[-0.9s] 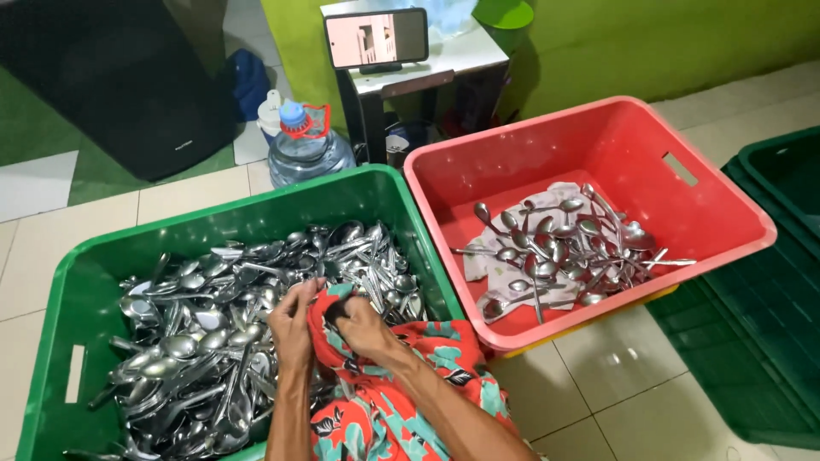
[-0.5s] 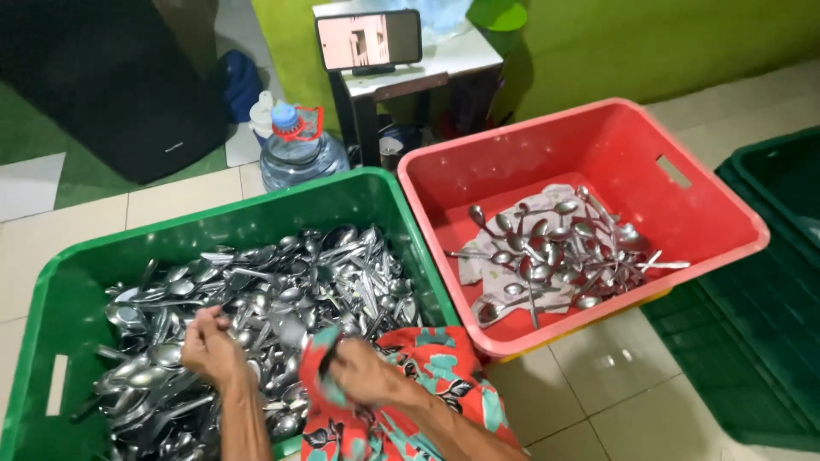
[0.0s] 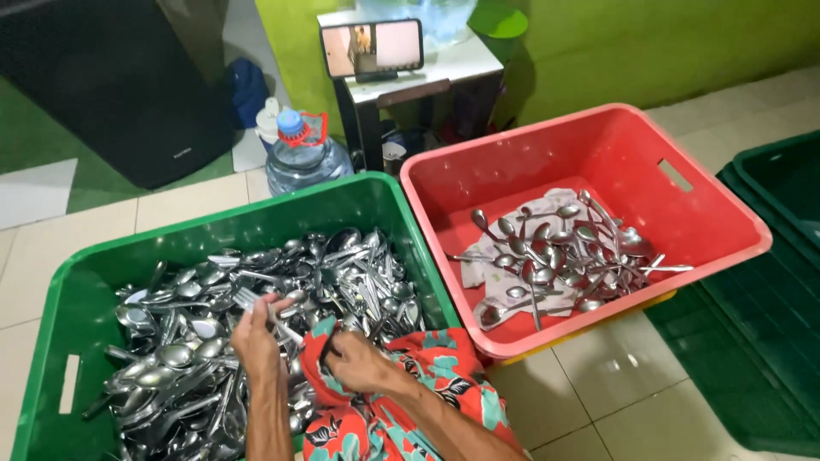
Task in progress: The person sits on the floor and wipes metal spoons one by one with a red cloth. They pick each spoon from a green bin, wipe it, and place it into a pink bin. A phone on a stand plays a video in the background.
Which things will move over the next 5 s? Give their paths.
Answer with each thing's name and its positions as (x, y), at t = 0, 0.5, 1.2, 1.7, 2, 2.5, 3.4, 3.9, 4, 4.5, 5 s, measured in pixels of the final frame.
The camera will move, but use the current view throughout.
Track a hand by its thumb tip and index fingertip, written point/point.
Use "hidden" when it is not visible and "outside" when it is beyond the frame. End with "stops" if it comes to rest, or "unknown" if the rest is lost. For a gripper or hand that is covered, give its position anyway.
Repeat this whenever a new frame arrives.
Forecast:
metal fork: (268, 318) (325, 254) (279, 272) (298, 307) (309, 328) (327, 362) (286, 335) (261, 319) (247, 317) hidden hidden
left hand: (260, 303)/(280, 300) (339, 310)/(366, 308) (306, 289)/(322, 283) (342, 331)/(362, 340) (336, 343)/(343, 368) (322, 361)/(323, 388) (314, 320)/(308, 315) (212, 285)/(232, 281) (196, 288)/(206, 283) (325, 308)/(334, 349) (334, 331)/(331, 312)
right hand: (326, 353)/(328, 364) (360, 316)/(349, 319) (335, 327)/(334, 331) (360, 312)/(356, 320) (364, 306)/(362, 317) (354, 305)/(356, 320) (362, 313)/(346, 316) (320, 354)/(324, 367) (324, 352)/(328, 364) (345, 316)/(337, 314) (346, 315)/(342, 321)

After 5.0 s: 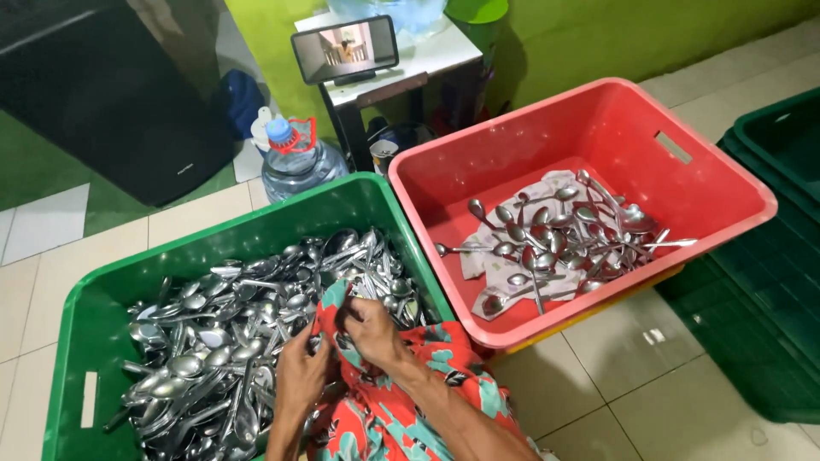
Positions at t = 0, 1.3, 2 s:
red floral cloth: (407, 384) (404, 401) (411, 374)
left hand: (331, 336)/(328, 318) (275, 291)/(285, 284) (323, 281)/(305, 281)
right hand: (342, 319)/(339, 326) (319, 374)/(329, 379) (326, 374)/(344, 374)

